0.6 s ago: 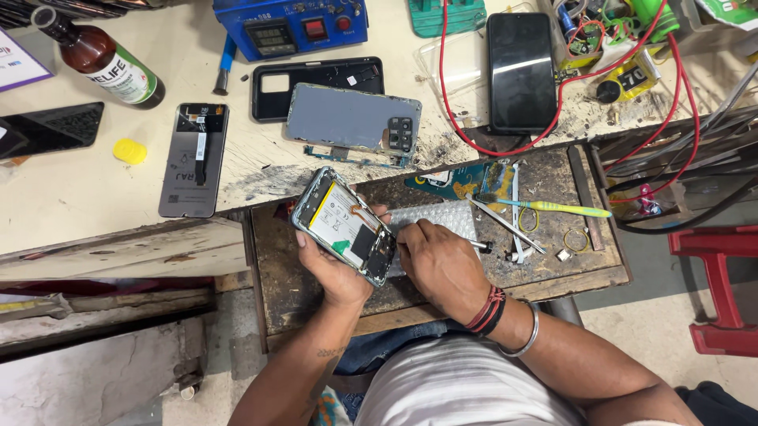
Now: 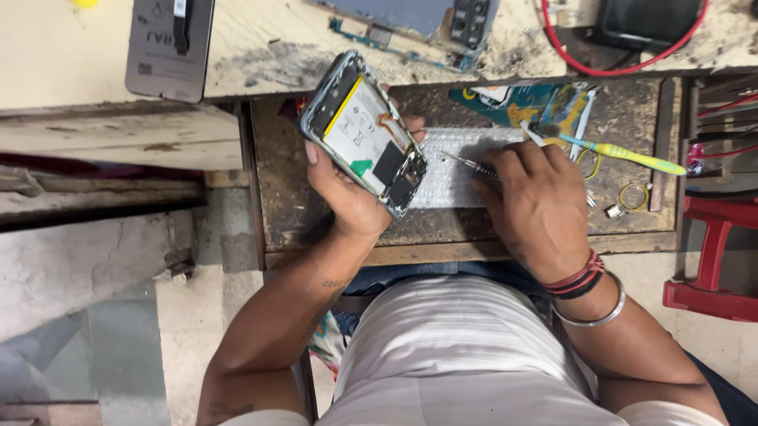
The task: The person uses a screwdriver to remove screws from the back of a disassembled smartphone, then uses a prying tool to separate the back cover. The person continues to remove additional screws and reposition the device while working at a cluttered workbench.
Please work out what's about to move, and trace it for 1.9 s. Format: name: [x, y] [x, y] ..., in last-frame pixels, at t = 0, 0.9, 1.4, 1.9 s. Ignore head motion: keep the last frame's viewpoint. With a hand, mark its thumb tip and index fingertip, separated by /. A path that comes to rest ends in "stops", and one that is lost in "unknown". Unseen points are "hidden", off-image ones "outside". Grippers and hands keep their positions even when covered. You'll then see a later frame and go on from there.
right hand: [477, 183]/[486, 161] [477, 183]/[475, 170] [494, 202]/[458, 161] [501, 211]/[454, 155]

